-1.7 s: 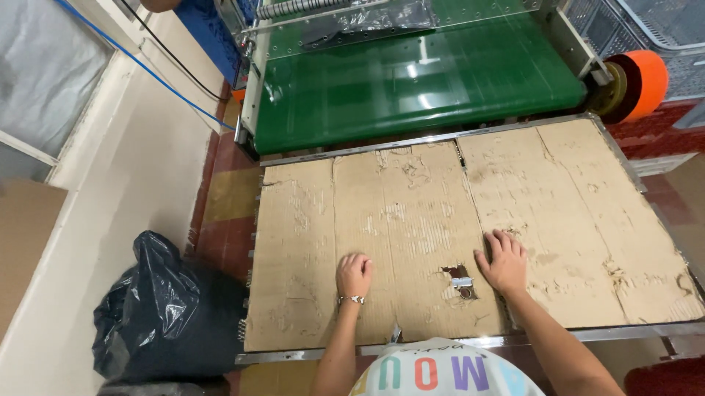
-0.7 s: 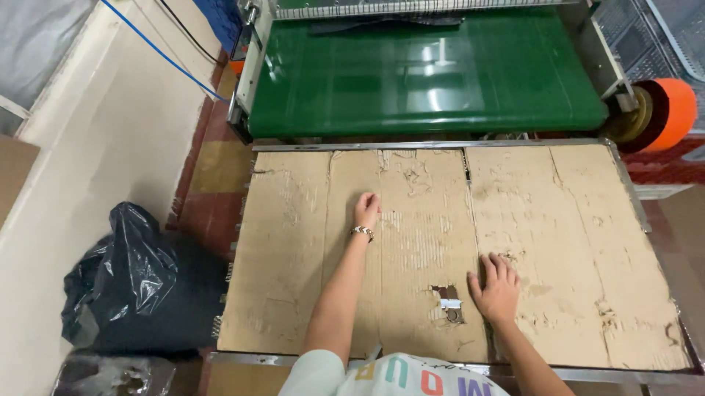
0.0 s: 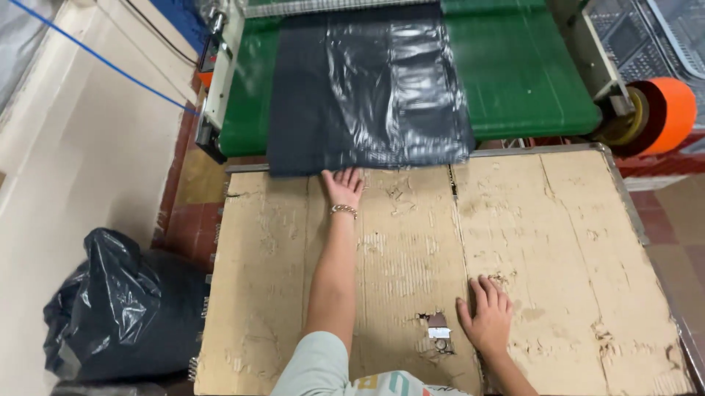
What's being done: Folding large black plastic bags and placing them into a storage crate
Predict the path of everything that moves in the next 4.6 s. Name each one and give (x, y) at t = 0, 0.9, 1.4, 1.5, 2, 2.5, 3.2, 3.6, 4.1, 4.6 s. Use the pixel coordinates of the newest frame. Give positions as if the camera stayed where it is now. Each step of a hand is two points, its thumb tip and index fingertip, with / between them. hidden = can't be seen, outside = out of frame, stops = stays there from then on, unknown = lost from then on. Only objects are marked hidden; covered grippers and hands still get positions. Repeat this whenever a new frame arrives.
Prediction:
black plastic bags: (369, 93) outside (334, 300) (352, 257) (331, 310) (343, 290) (360, 238) (366, 234) (356, 250) (346, 275)
left hand: (323, 170)/(344, 165) (277, 275)/(267, 259) (276, 270)/(253, 250) (261, 313)/(241, 311) (251, 359)/(250, 367) (366, 369)/(355, 330) (371, 247)/(363, 219) (370, 240)/(362, 214) (325, 230)/(318, 212) (240, 251)/(250, 228)
right hand: (460, 300)/(473, 280) outside (480, 260)/(477, 263) (484, 292)/(477, 291) (499, 344)/(505, 324) (406, 362)/(402, 329) (369, 261)/(372, 233) (432, 164)/(453, 153) (465, 214)/(461, 207) (488, 254)/(462, 243)

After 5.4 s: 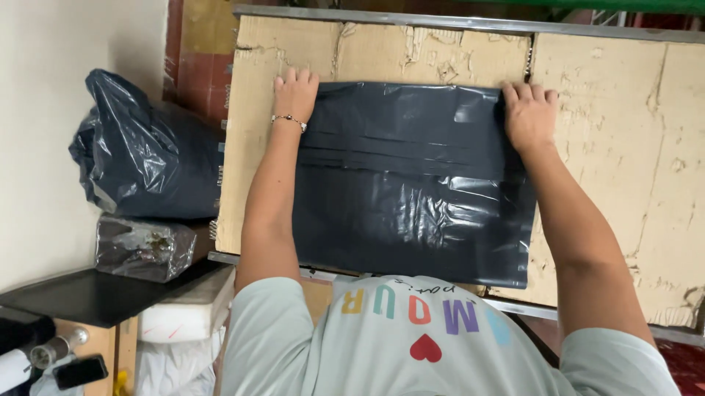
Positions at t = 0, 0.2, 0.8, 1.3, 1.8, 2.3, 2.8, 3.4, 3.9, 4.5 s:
black plastic bags: (413, 181) (410, 181) (408, 210) (411, 217) (425, 217) (424, 217) (429, 241) (467, 230) (463, 233) outside
left hand: (306, 82)/(311, 79) (303, 82)/(300, 79) (296, 225)/(294, 229) (374, 227)/(359, 192) (401, 198)/(399, 163) (333, 233)/(334, 225) (380, 200)/(387, 206) (391, 190)/(384, 190) (427, 178)/(416, 162) (563, 373)/(561, 357)
right hand: (511, 101)/(507, 85) (529, 101)/(539, 89) (502, 247)/(505, 249) (415, 239)/(433, 201) (411, 192)/(435, 158) (367, 252)/(374, 219) (396, 270)/(396, 261) (446, 259)/(445, 259) (442, 261)/(444, 262) (608, 365)/(618, 361)

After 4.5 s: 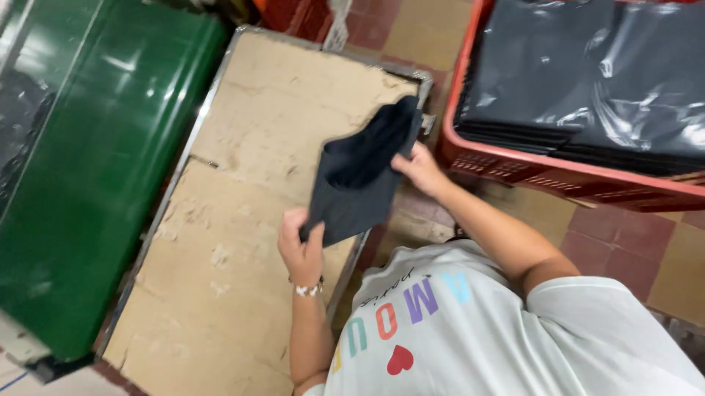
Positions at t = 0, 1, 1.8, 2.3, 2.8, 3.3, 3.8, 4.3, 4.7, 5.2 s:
black plastic bags: (358, 176) (566, 32) (536, 87) hidden hidden hidden hidden hidden hidden hidden
left hand: (320, 217)/(309, 216) (475, 109)/(492, 95) (392, 266)/(386, 256) (308, 313)/(303, 305) (234, 319)/(236, 319) stops
right hand: (389, 159)/(389, 151) (585, 13)/(590, 25) (385, 138)/(378, 98) (276, 218)/(267, 195) (279, 214)/(274, 194) (275, 204)/(279, 188) stops

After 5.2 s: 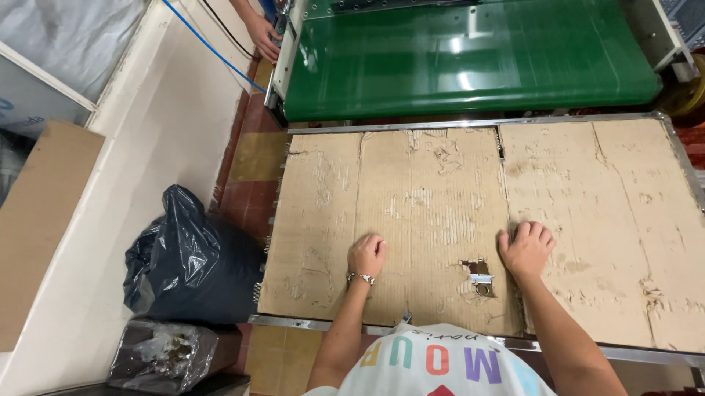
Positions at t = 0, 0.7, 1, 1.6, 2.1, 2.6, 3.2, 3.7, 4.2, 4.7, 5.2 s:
black plastic bags: (397, 3) (397, 3) (397, 3) (397, 3) (397, 3) (418, 19) (446, 92) (419, 180) (440, 111) (437, 104) (417, 133)
left hand: (384, 241)/(382, 243) (385, 241)/(382, 243) (384, 241)/(382, 242) (387, 232)/(386, 232) (410, 145)/(407, 151) (399, 114)/(404, 119) (395, 187)/(393, 190) (383, 239)/(379, 232) (369, 163)/(373, 156) (363, 159)/(364, 161) (349, 220)/(351, 219)
right hand: (502, 232)/(520, 231) (503, 233)/(521, 231) (502, 232)/(522, 230) (503, 232)/(522, 230) (508, 235)/(526, 232) (508, 224)/(521, 224) (540, 176)/(520, 179) (509, 201)/(511, 181) (490, 182)/(485, 167) (504, 166)/(506, 161) (500, 227)/(499, 223)

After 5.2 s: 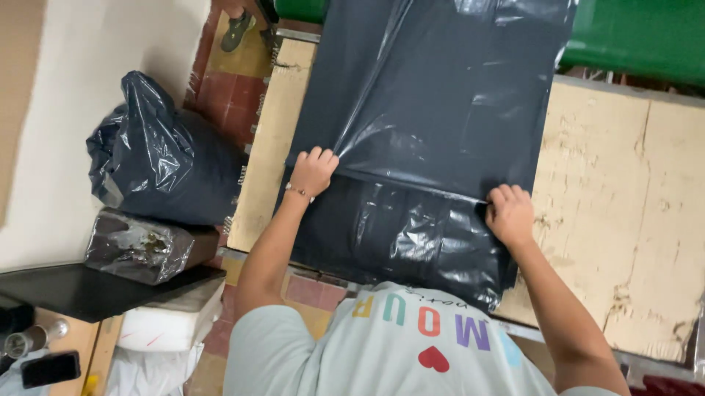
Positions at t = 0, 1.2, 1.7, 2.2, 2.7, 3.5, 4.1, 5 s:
black plastic bags: (424, 143) (395, 210) (396, 181) (394, 178) (401, 174) (407, 193) (409, 221) (415, 217)
left hand: (329, 165)/(331, 165) (299, 247)/(299, 247) (299, 205)/(282, 207) (288, 208)/(273, 205) (290, 211)/(284, 212) (272, 253)/(253, 246) (352, 320)/(341, 312) (383, 358)/(379, 349)
right hand: (491, 206)/(491, 203) (487, 277)/(490, 276) (475, 227)/(486, 227) (485, 246)/(507, 234) (488, 254)/(503, 238) (485, 285)/(506, 262) (479, 286)/(476, 273) (478, 298)/(475, 286)

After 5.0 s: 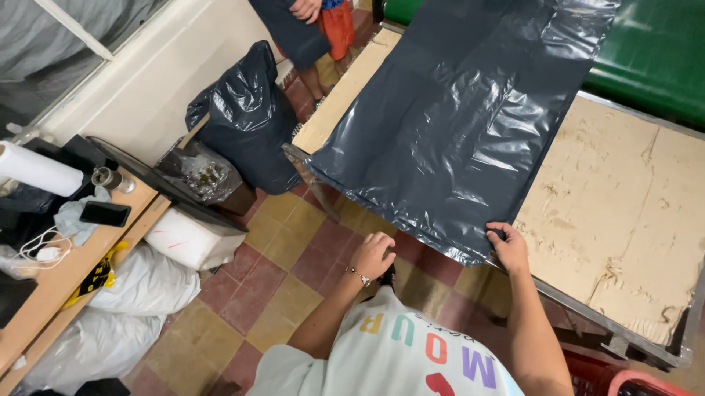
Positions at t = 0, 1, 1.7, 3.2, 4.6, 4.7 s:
black plastic bags: (457, 126) (458, 130) (455, 150) hidden hidden hidden
single black plastic bag: (292, 31) (292, 31) (292, 31) (445, 152) (476, 86) (480, 85)
left hand: (393, 255)/(392, 245) (388, 261)/(388, 253) (411, 290)/(412, 282) (393, 216)/(394, 211) (424, 27)/(414, 18) (436, 16)/(426, 4)
right hand: (488, 233)/(487, 223) (487, 231)/(487, 223) (504, 228)/(508, 222) (530, 178)/(548, 184) (520, 58)/(547, 45) (526, 54)/(552, 40)

